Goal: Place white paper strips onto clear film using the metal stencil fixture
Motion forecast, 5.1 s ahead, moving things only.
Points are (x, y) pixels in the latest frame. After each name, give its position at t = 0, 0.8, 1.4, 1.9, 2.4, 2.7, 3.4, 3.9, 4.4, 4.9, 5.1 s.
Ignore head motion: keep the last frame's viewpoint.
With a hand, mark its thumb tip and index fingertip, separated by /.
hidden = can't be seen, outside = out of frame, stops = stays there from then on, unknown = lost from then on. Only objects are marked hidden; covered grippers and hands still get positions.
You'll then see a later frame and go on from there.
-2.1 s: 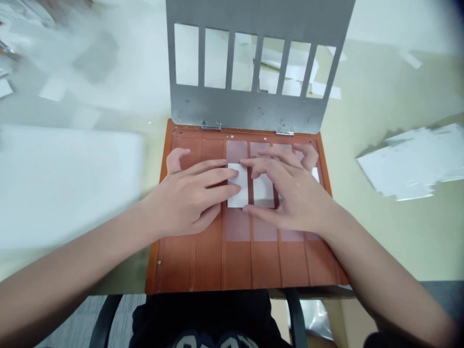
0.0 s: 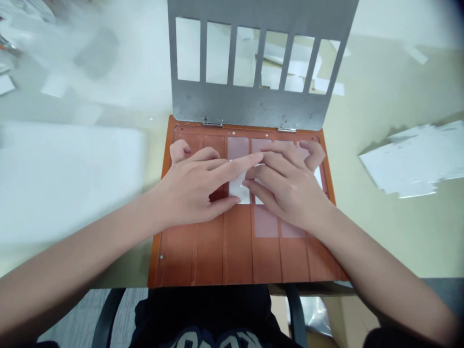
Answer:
left hand: (234, 191)/(255, 160) (232, 193)/(246, 161) (257, 249)/(249, 209) (260, 251)/(249, 205) stops
right hand: (252, 175)/(251, 180) (254, 171)/(249, 180) (251, 174)/(246, 179) (253, 172)/(248, 181) (248, 174)/(241, 152) (248, 174)/(239, 155) (250, 175)/(243, 174) (256, 180)/(240, 183) (257, 180)/(240, 186) stops

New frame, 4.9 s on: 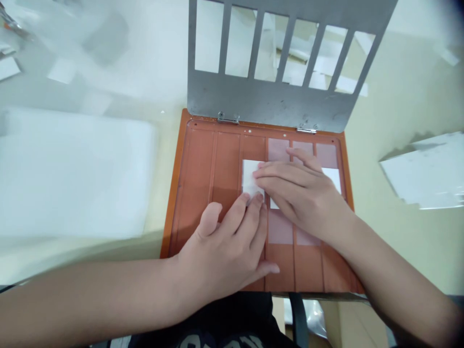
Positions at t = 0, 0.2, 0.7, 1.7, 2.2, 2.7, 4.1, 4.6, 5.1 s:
left hand: (276, 256)/(264, 208) (276, 256)/(263, 208) (277, 259)/(264, 209) (280, 253)/(263, 208) (277, 247)/(263, 211) (259, 219)/(270, 210) (235, 168)/(230, 138) (234, 172)/(226, 139) (250, 173)/(234, 133)
right hand: (274, 182)/(255, 190) (273, 182)/(258, 188) (272, 183)/(255, 193) (288, 185)/(266, 182) (257, 180)/(254, 165) (253, 193)/(254, 169) (389, 126)/(401, 109) (342, 132)/(339, 113) (335, 139)/(340, 114)

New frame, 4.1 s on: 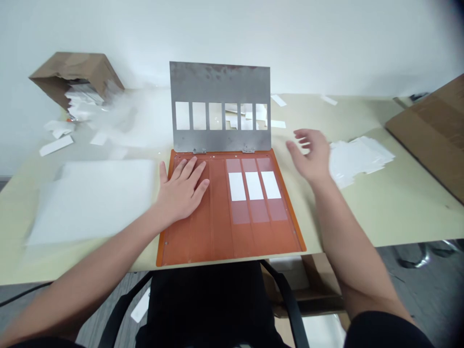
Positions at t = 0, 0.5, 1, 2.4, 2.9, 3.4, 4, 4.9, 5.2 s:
left hand: (205, 179)/(203, 163) (205, 182)/(201, 164) (214, 181)/(205, 160) (238, 203)/(236, 175) (234, 192)/(235, 181) (236, 197)/(233, 171) (236, 198)/(235, 172) (243, 209)/(234, 184) (239, 198)/(234, 186)
right hand: (288, 144)/(293, 135) (264, 151)/(263, 141) (260, 155)/(260, 142) (241, 200)/(248, 181) (241, 201)/(248, 182) (241, 200)/(249, 183) (242, 199)/(249, 183) (241, 192)/(246, 190) (242, 190)/(244, 189)

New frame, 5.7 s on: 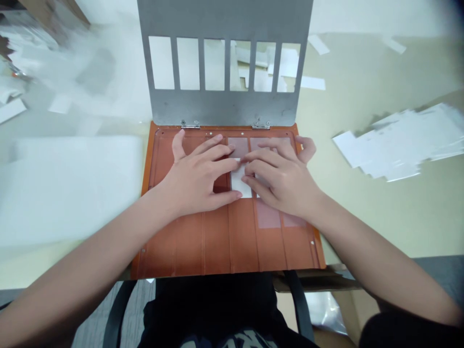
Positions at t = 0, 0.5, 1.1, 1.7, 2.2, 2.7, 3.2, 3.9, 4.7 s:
left hand: (241, 193)/(239, 173) (241, 193)/(239, 172) (240, 192)/(240, 170) (240, 190)/(237, 175) (242, 189)/(232, 137) (239, 190)/(233, 160) (238, 190)/(234, 161) (236, 189)/(233, 173) (237, 189)/(226, 185)
right hand: (247, 172)/(249, 176) (248, 170)/(250, 175) (249, 172)/(249, 177) (244, 174)/(241, 144) (245, 172)/(245, 149) (243, 171)/(242, 161) (244, 171)/(246, 181) stops

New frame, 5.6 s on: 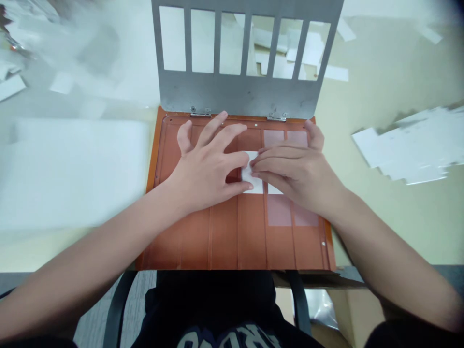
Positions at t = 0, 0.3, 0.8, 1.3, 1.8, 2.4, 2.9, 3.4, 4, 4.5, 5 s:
left hand: (246, 183)/(239, 176) (246, 182)/(234, 181) (250, 178)/(232, 185) (253, 180)/(231, 186) (251, 184)/(221, 185) (249, 166)/(237, 170) (266, 173)/(269, 164) (256, 181)/(272, 184) (286, 205)/(265, 189) (282, 204)/(278, 169) (283, 219)/(279, 200)
right hand: (259, 168)/(256, 178) (257, 169)/(256, 178) (266, 176)/(266, 184) (264, 168)/(258, 157) (251, 182)/(260, 158) (375, 131)/(387, 105) (293, 167)/(290, 153) (278, 225)/(282, 168) (289, 192)/(295, 198) (291, 165)/(282, 173) (293, 164)/(283, 174)

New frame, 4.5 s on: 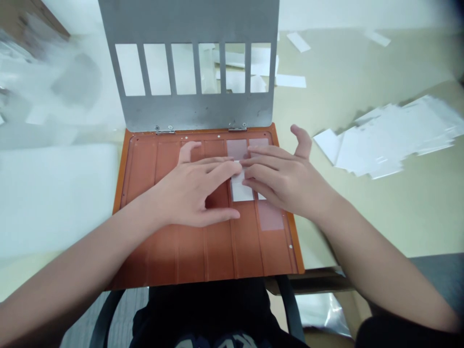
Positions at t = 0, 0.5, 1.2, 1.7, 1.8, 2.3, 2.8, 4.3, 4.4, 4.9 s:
left hand: (241, 213)/(238, 179) (241, 228)/(241, 209) (249, 246)/(249, 204) (250, 246)/(249, 205) (250, 246)/(249, 205) (251, 239)/(248, 200) stops

